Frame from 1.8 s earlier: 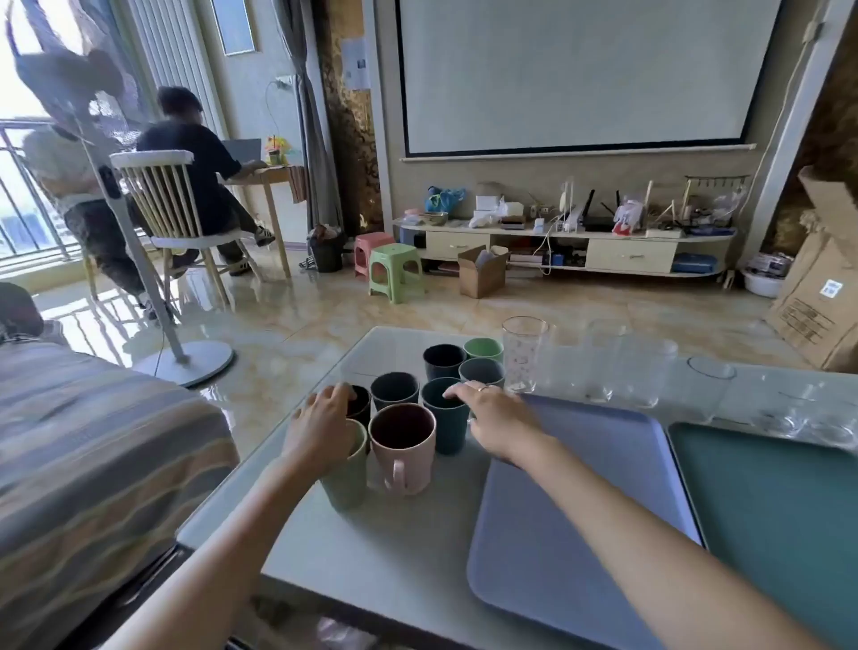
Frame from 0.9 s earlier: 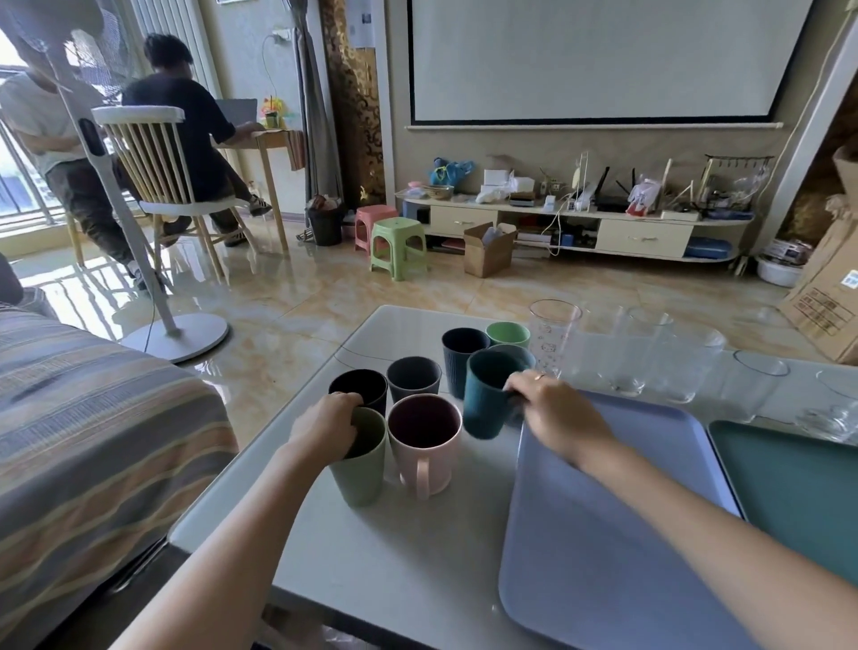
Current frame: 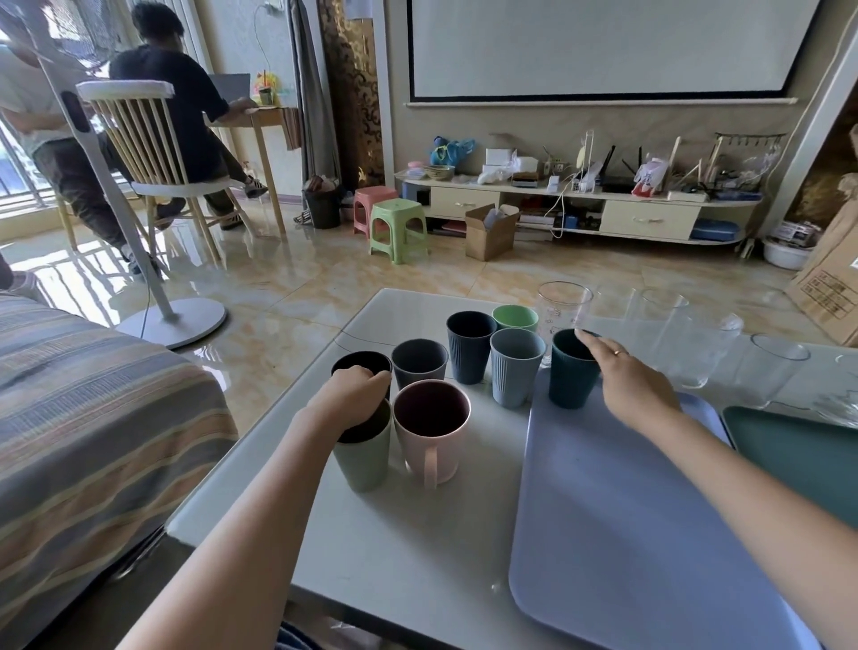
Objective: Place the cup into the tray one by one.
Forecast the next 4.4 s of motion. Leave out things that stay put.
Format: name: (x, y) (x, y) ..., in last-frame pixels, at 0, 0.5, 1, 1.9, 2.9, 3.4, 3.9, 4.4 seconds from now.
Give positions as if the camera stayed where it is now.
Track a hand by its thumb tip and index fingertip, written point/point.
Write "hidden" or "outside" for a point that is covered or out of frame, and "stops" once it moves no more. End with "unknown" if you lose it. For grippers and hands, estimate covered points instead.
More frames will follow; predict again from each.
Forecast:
black cup: (362, 366) (367, 360) (451, 300) (589, 412) (584, 393) stops
light blue-grey ribbed cup: (516, 366) (516, 366) (516, 366) (532, 369) (553, 371) (576, 455) (569, 454) (566, 453)
left hand: (380, 373)/(369, 401) (375, 361)/(369, 378) (464, 286)/(451, 309) (507, 372)/(520, 340) (537, 353)/(539, 352) (548, 453)/(565, 431) (505, 384)/(525, 376) (455, 366)/(439, 378)
right hand: (620, 376)/(581, 330) (645, 401)/(597, 361) (617, 403)/(591, 363) (582, 427)/(603, 384) (593, 403)/(642, 332) (569, 498)/(585, 429) (611, 502)/(601, 443) (600, 485)/(590, 445)

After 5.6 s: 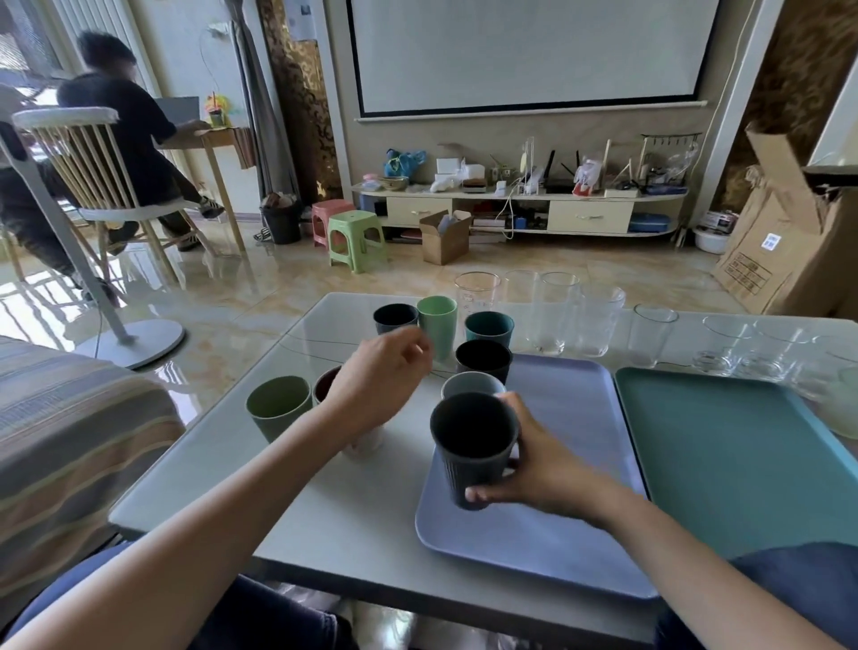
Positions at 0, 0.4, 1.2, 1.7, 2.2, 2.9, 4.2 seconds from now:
dark grey ribbed cup: (473, 448) (465, 481) stops
navy blue cup: (394, 319) (394, 319) (402, 334) (395, 310) (438, 272) (435, 292) (530, 379)
mint green cup: (437, 326) (437, 326) (437, 326) (424, 317) (534, 259) (539, 349) (549, 330)
left hand: (427, 349)/(431, 359) (444, 424)/(450, 425) (399, 317)/(400, 317) (388, 306)/(393, 312) (429, 272)/(431, 273) (431, 295)/(434, 299) (271, 360)/(300, 337)
right hand: (468, 493)/(475, 408) (465, 524)/(461, 443) (464, 299)/(449, 294) (445, 299)/(435, 299) (555, 260)/(554, 250) (554, 344)/(551, 341) (524, 410)/(543, 372)

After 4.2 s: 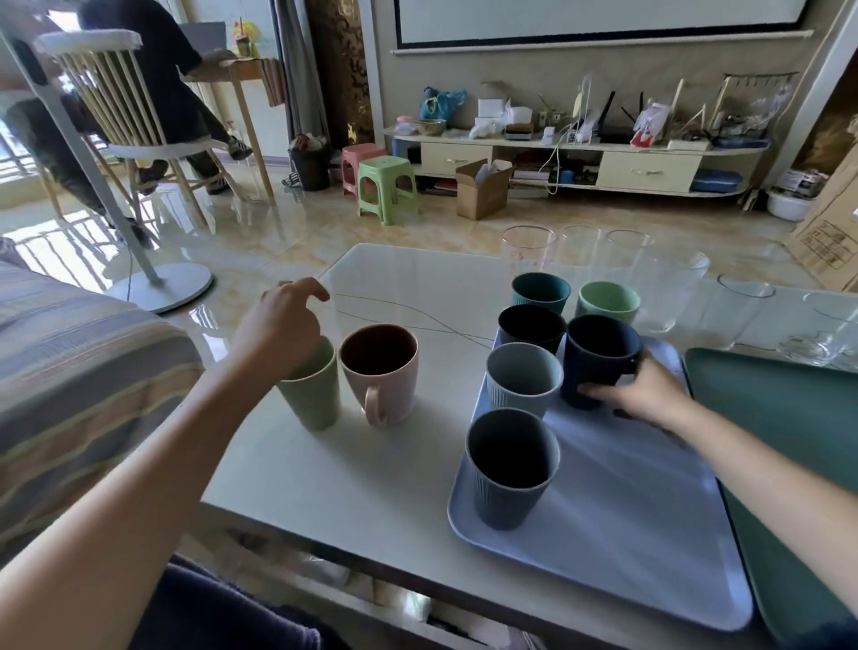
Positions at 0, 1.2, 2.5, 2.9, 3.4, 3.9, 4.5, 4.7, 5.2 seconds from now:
navy blue cup: (598, 359) (612, 341) stops
olive green ribbed cup: (311, 386) (333, 296) (608, 411) (625, 432) (625, 432) (625, 432) (619, 446) (622, 433) (630, 406)
pink mug: (381, 373) (381, 373) (388, 387) (405, 353) (644, 301) (717, 402) (737, 433) (739, 421) (769, 409)
left hand: (292, 316)/(324, 291) (281, 259)/(299, 240) (430, 382)/(401, 323) (433, 361)/(410, 296) (677, 302)/(611, 214) (666, 277)/(643, 318) (580, 416)/(620, 397) (620, 457)/(640, 387) (659, 423)/(611, 373)
right hand: (577, 391)/(603, 348) (625, 351)/(644, 288) (596, 458)/(622, 396) (672, 407)/(665, 338) (626, 371)/(603, 379) (845, 381)/(813, 444) outside/(828, 472) outside/(832, 468) outside

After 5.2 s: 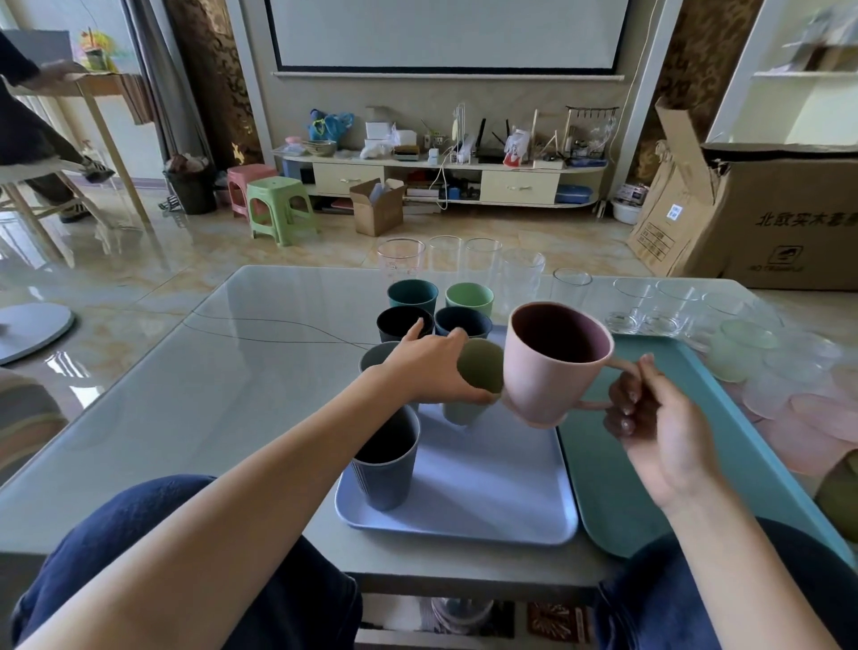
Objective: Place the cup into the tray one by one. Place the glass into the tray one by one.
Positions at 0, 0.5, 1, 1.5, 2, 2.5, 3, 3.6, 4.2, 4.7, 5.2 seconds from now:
olive green ribbed cup: (473, 379) (468, 368) (462, 370) (410, 368) stops
pink mug: (554, 363) (492, 448) (473, 459) (427, 447) stops
lavender-blue tray: (459, 440) (459, 440) (459, 440) (459, 440) (446, 431) (409, 425) (404, 411) stops
clear glass with red markings: (401, 259) (401, 259) (401, 259) (401, 259) (401, 259) (401, 259) (401, 259) (397, 261) (423, 196) (477, 277) (462, 300)
left hand: (500, 391)/(467, 356) (482, 378)/(446, 342) (477, 385)/(445, 353) (319, 345)/(324, 347) (342, 441)/(342, 444) (298, 451)/(304, 459) (293, 426)/(281, 426) (318, 381)/(309, 357) stops
right hand: (639, 353)/(639, 392) (554, 410)/(577, 445) (538, 445)/(521, 484) (579, 476)/(584, 480) (557, 467)/(547, 451) (508, 472)/(487, 438) (491, 384)/(481, 383) (393, 266)/(399, 266) (446, 189)/(441, 191) (495, 276)/(487, 276) (478, 290)/(471, 293)

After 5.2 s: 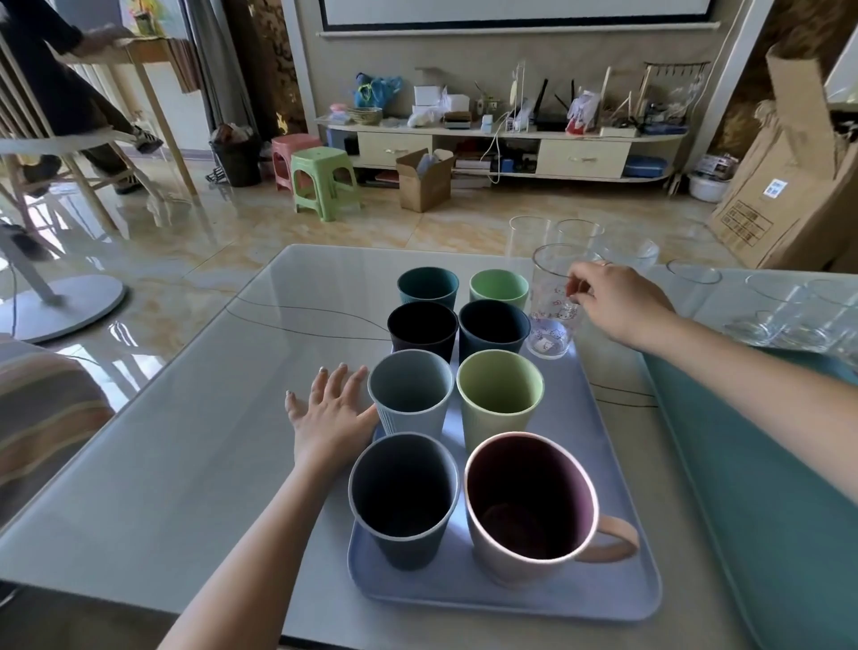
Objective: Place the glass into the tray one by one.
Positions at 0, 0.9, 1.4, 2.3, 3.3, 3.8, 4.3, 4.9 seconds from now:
tall clear glass: (527, 245) (527, 245) (524, 241) (562, 130) (572, 346) (577, 334) stops
tall clear glass: (576, 239) (576, 239) (576, 239) (576, 239) (576, 239) (576, 239) (577, 245) (582, 213)
left hand: (380, 393)/(362, 359) (381, 391)/(364, 363) (380, 393)/(364, 361) (392, 411)/(367, 367) (389, 466)/(360, 389) (387, 465)/(361, 390) (394, 453)/(366, 387) (389, 458)/(349, 381)
right hand: (580, 289)/(569, 292) (499, 286)/(490, 288) (509, 229)/(524, 235) (589, 122)/(581, 124) (594, 323)/(576, 324) (648, 224)/(623, 208) (582, 244)/(577, 242) (623, 193)/(604, 196)

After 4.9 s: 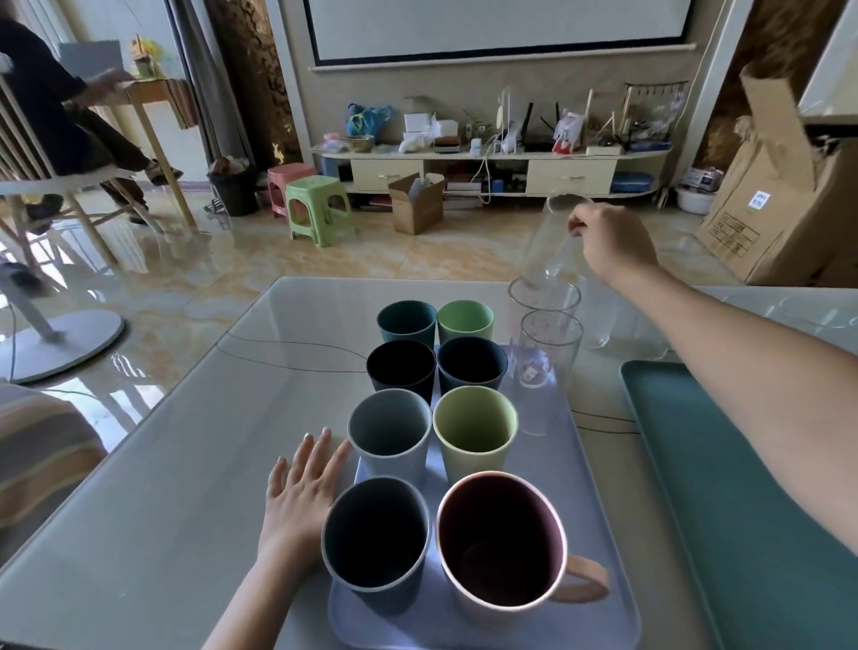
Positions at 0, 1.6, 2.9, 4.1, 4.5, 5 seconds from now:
tall clear glass: (555, 244) (569, 449) (572, 437) stops
clear textured glass mug: (599, 314) (599, 314) (625, 237) outside outside outside
left hand: (365, 500)/(331, 419) (353, 521)/(355, 483) (365, 459)/(359, 432) (334, 586)/(335, 517) (360, 597)/(347, 522) (406, 598)/(363, 537)
right hand: (593, 225)/(575, 227) (622, 408)/(571, 380) (635, 239)/(628, 246) (684, 561)/(667, 579) (631, 587)/(600, 531) (592, 630)/(608, 626)

